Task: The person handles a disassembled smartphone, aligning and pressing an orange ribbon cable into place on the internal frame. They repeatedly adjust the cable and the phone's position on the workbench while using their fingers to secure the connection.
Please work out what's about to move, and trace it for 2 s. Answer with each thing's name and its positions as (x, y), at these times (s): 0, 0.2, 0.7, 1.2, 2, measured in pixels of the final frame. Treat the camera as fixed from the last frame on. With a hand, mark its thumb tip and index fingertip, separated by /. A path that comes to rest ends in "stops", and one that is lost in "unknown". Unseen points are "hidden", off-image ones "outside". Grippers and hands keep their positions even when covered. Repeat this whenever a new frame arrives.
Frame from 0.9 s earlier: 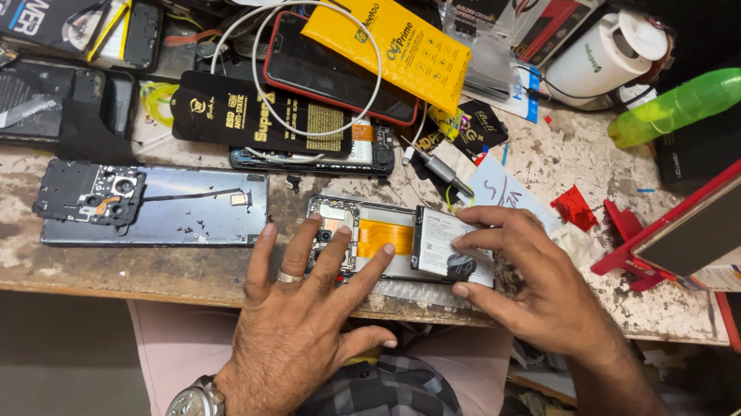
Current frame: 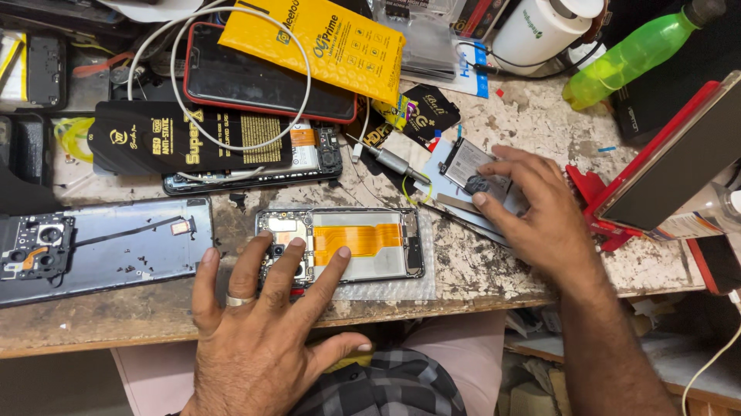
right hand: (476, 200)/(484, 172) (445, 221)/(447, 200) (410, 220)/(402, 199) (411, 219)/(399, 200) (455, 224)/(456, 213)

